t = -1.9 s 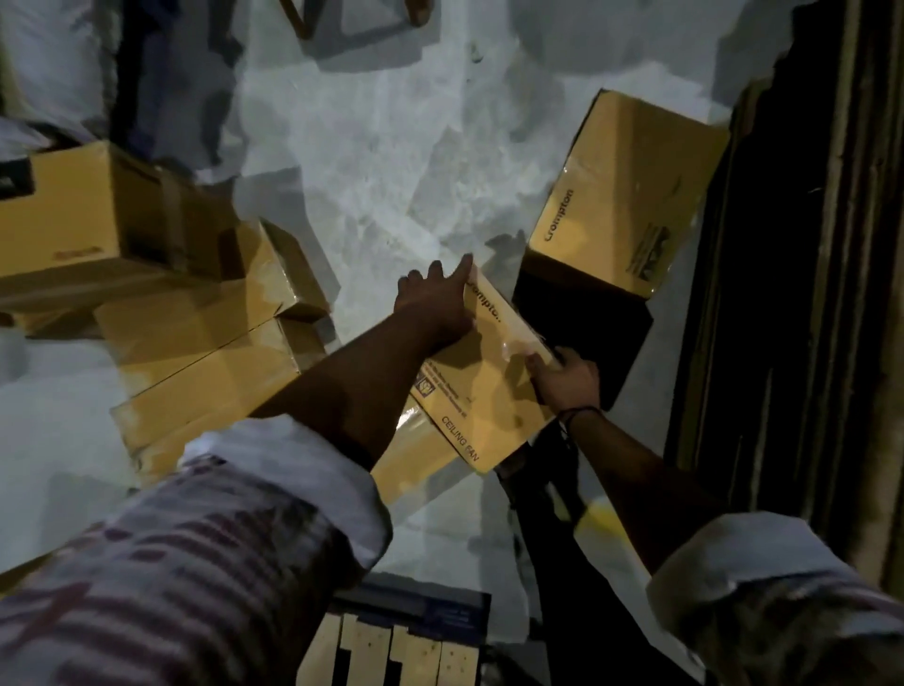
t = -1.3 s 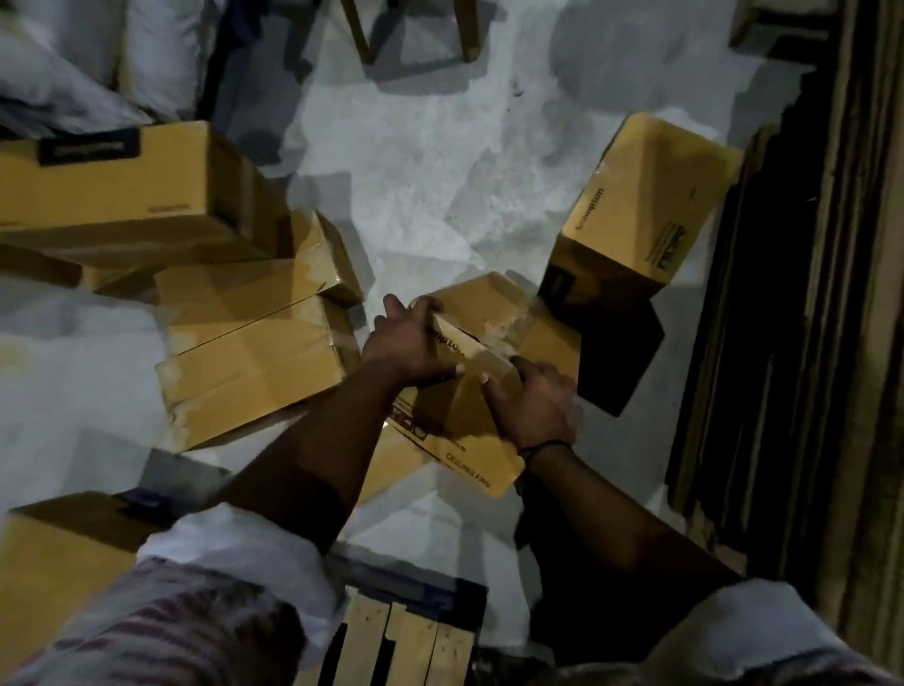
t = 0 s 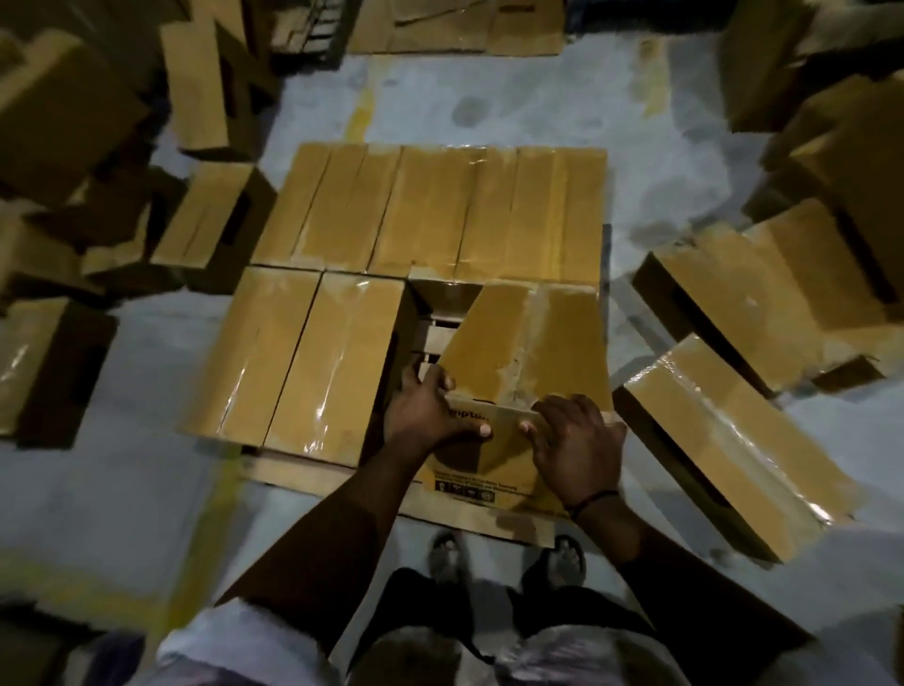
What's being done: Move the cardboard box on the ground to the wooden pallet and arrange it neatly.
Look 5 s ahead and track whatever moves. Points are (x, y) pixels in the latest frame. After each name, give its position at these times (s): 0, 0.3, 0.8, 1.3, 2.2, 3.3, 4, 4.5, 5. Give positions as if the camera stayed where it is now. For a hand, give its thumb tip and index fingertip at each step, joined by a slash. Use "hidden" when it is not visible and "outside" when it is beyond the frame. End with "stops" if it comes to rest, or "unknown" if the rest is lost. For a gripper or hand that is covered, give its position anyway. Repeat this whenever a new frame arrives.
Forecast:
taped brown cardboard box: (520, 382) (467, 402) (421, 382) (442, 397) (441, 377) (438, 376) (430, 371) stops
left hand: (493, 433)/(448, 390) (421, 449)/(385, 414) (354, 486)/(343, 444) (400, 428)/(389, 399) (388, 406)/(382, 375) (379, 437)/(384, 393) (400, 456)/(411, 443) (581, 537)/(583, 528) (729, 532)/(719, 526)
right hand: (531, 425)/(539, 414) (457, 444)/(467, 432) (409, 480)/(413, 476) (445, 421)/(469, 406) (446, 400)/(464, 380) (418, 457)/(445, 431) (430, 484)/(461, 456) (636, 591)/(668, 556) (818, 574)/(850, 546)

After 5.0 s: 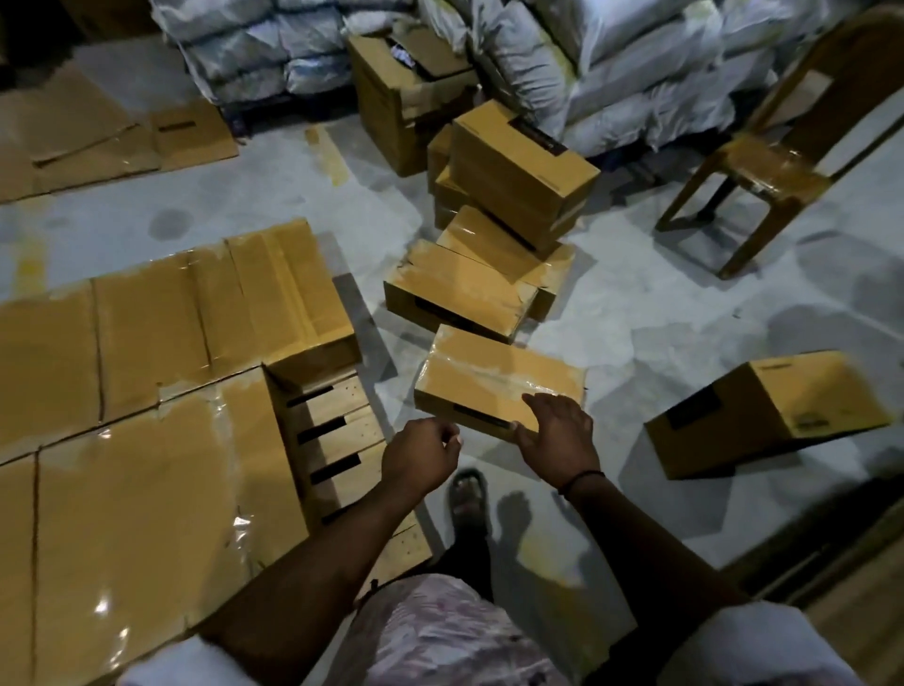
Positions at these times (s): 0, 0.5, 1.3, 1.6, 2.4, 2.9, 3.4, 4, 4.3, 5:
taped brown cardboard box: (497, 379) (497, 379) (497, 379) (493, 394) (484, 389) (422, 418) (383, 433) (353, 444) (346, 437) (342, 435)
left hand: (459, 436)/(457, 437) (480, 344)/(479, 349) (505, 367)/(505, 369) (515, 379)/(498, 389) (482, 372)/(462, 383) (401, 397)/(373, 401) (365, 418)/(329, 415) (312, 471)/(297, 438) (324, 484)/(297, 450) (337, 554)/(306, 492)
right hand: (515, 426)/(525, 399) (538, 343)/(545, 327) (532, 326)/(524, 315) (523, 354)/(508, 335) (489, 358)/(481, 335) (426, 394)/(428, 369) (386, 415)/(392, 392) (355, 440)/(349, 411) (368, 463)/(363, 426) (391, 526)/(380, 475)

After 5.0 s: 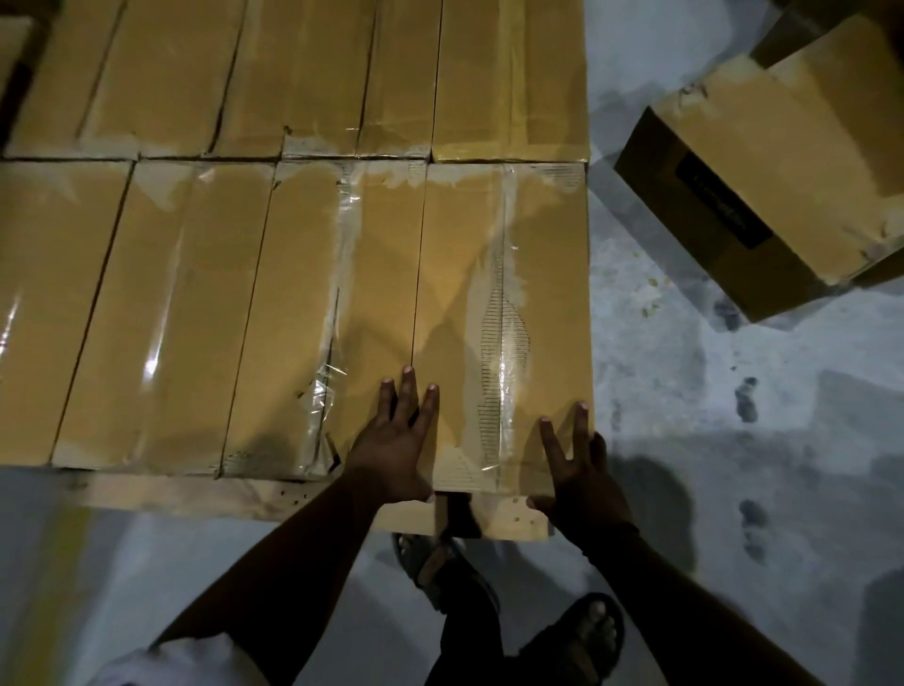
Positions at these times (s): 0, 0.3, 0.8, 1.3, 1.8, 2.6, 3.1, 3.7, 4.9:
taped brown cardboard box: (503, 322) (504, 324) (503, 324) (504, 321) (501, 319) (505, 442) stops
left hand: (436, 500)/(427, 385) (438, 498)/(426, 387) (435, 497)/(428, 384) (431, 489)/(430, 383) (432, 491)/(429, 383) outside/(763, 593) unknown
right hand: (530, 504)/(547, 419) (525, 493)/(557, 412) (542, 411)/(579, 388) (490, 505)/(467, 428) (491, 433)/(542, 377) (859, 572)/(889, 479) unknown

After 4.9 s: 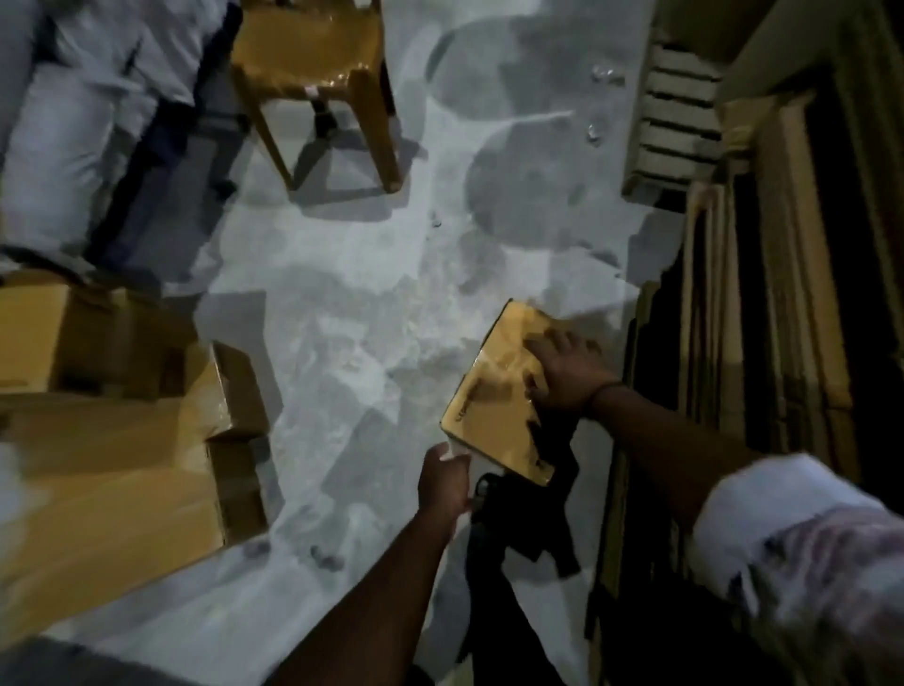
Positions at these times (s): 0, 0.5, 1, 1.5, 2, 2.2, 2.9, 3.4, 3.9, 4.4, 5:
brown Crompton cardboard box: (511, 396) (513, 427) (399, 474) outside outside outside outside outside outside outside outside
left hand: (468, 454)/(459, 444) (477, 428)/(460, 417) (331, 610)/(269, 616) outside unknown
right hand: (522, 384)/(525, 333) (485, 378)/(478, 330) (330, 553)/(321, 480) outside outside outside outside outside outside outside outside

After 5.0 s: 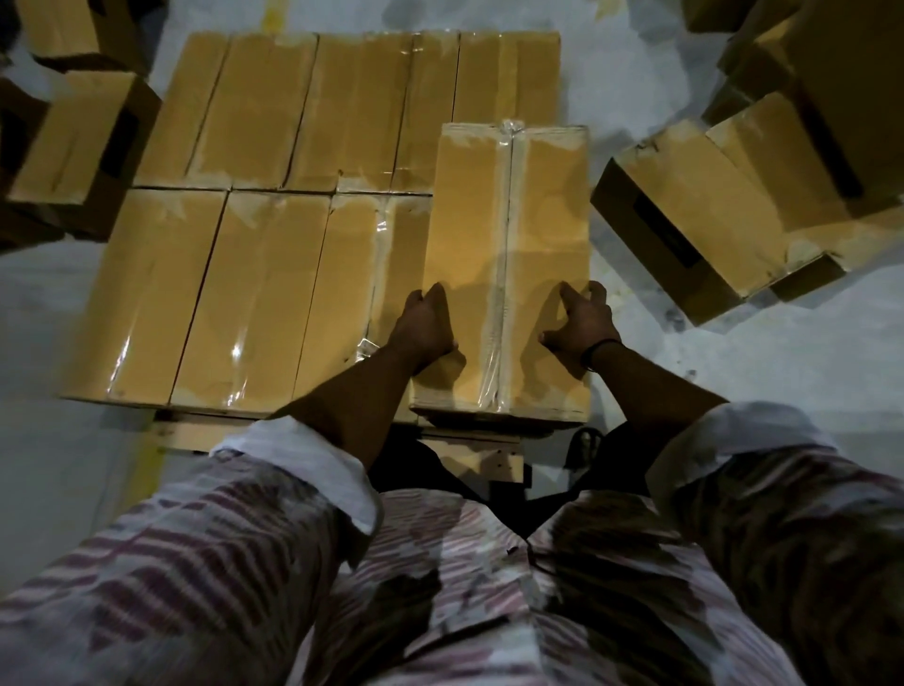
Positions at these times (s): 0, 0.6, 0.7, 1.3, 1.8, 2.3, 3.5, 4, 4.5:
left hand: (456, 348)/(437, 291) (450, 354)/(429, 298) (450, 354)/(428, 296) (481, 394)/(478, 347) (522, 403)/(508, 336) (494, 352)/(477, 302) (376, 370)/(344, 302) (187, 435)/(120, 374) outside
right hand: (542, 338)/(566, 285) (537, 341)/(560, 289) (535, 342)/(559, 290) (535, 394)/(565, 349) (552, 399)/(569, 363) (561, 316)/(596, 311) (437, 326)/(477, 267) (296, 389)/(312, 304) outside

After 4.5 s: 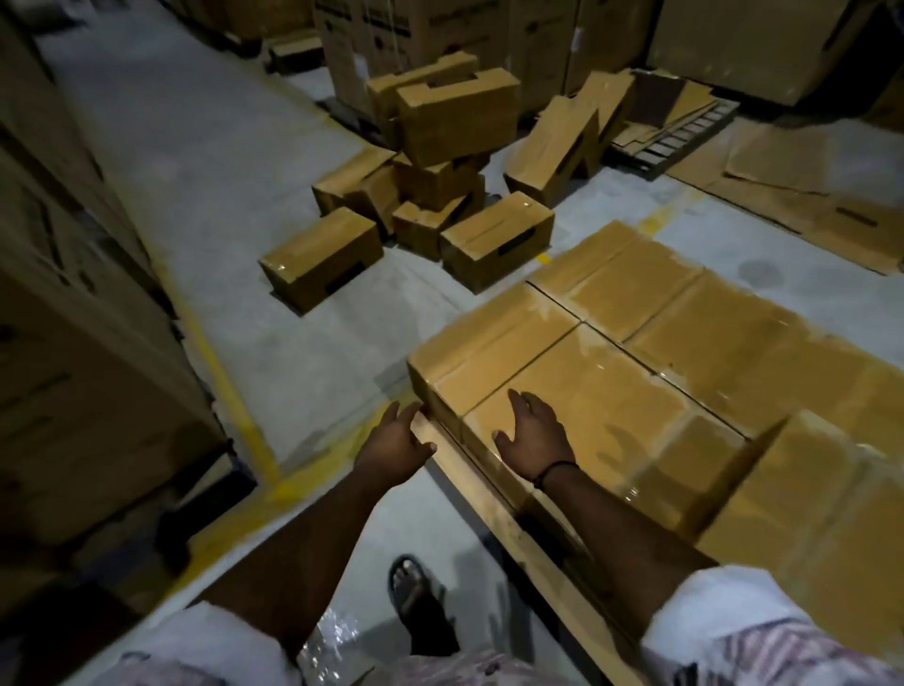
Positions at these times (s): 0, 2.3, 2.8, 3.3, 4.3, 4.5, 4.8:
taped brown cardboard box: (322, 257) (322, 257) (336, 280) (348, 299) (387, 257) (395, 291) (426, 331)
right hand: (498, 431)/(514, 390) (286, 172)/(302, 189) unknown

